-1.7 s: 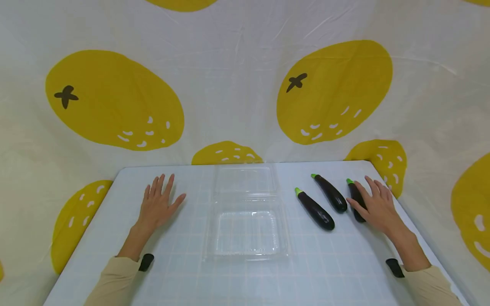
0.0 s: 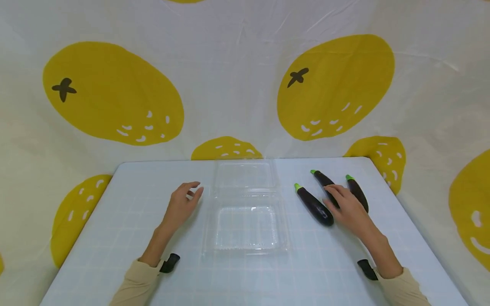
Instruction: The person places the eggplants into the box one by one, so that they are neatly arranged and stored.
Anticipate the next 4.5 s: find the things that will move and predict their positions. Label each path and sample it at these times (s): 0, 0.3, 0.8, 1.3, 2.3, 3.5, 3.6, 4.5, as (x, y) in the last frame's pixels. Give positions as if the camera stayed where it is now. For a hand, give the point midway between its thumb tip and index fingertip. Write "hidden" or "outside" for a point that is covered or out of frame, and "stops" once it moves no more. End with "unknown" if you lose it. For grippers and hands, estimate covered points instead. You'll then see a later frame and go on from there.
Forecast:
dark purple eggplant with green stem: (315, 206) (315, 206) (315, 206) (312, 203) (307, 196) (269, 201) (266, 202) (246, 224)
left hand: (199, 188) (204, 190) (209, 195) stops
right hand: (326, 197) (319, 199) (312, 203) (312, 205) (309, 199) (270, 205) (267, 207) (246, 228)

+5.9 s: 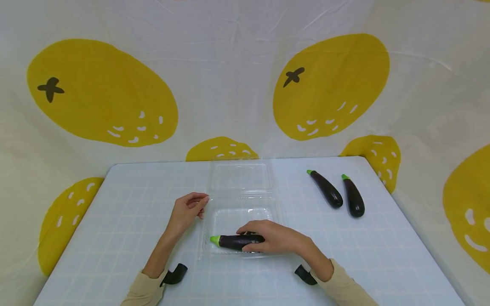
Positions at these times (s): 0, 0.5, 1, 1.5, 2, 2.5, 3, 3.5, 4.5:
right hand: (239, 246) (243, 237) (251, 225) (262, 214) (275, 202) (293, 196) (309, 193) (324, 193) (329, 196)

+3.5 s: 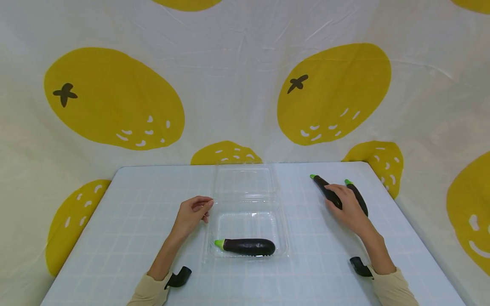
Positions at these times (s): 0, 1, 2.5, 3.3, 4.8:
dark purple eggplant with green stem: (329, 192) (327, 194) (312, 196) (285, 198) (249, 224)
right hand: (327, 196) (332, 200) (319, 205) (294, 207) (258, 229)

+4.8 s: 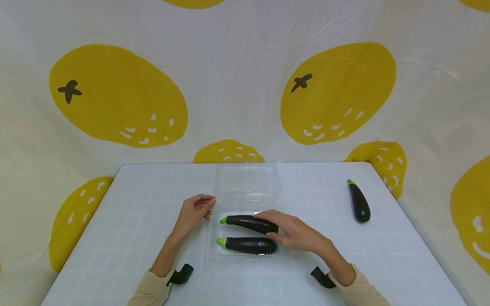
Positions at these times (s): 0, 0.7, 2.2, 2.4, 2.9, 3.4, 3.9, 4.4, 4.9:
right hand: (260, 228) (259, 229) (280, 212) (286, 208) (299, 201) (312, 197) (328, 196) (341, 195) (351, 197)

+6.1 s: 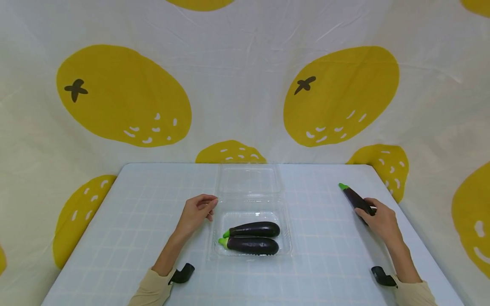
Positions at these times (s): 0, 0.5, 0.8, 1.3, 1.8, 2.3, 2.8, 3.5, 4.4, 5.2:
dark purple eggplant with green stem: (358, 201) (355, 201) (352, 201) (345, 200) (335, 199) (324, 197) (311, 198) (287, 203) (265, 209) (257, 213)
right hand: (363, 206) (360, 207) (358, 208) (351, 205) (340, 203) (329, 202) (316, 203) (292, 209) (268, 213) (260, 216)

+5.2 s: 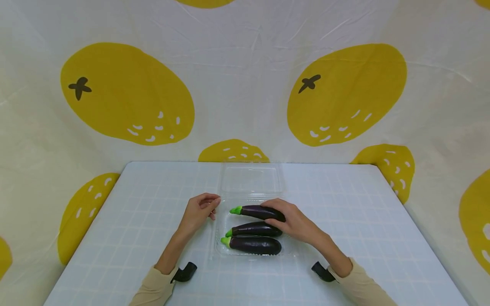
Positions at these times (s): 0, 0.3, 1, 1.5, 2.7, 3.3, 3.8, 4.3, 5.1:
left hand: (218, 201) (218, 201) (218, 202) (218, 202) (215, 193) (218, 188) stops
right hand: (262, 216) (261, 216) (262, 218) (267, 217) (284, 190) (284, 185) (283, 185) (286, 183) (290, 179)

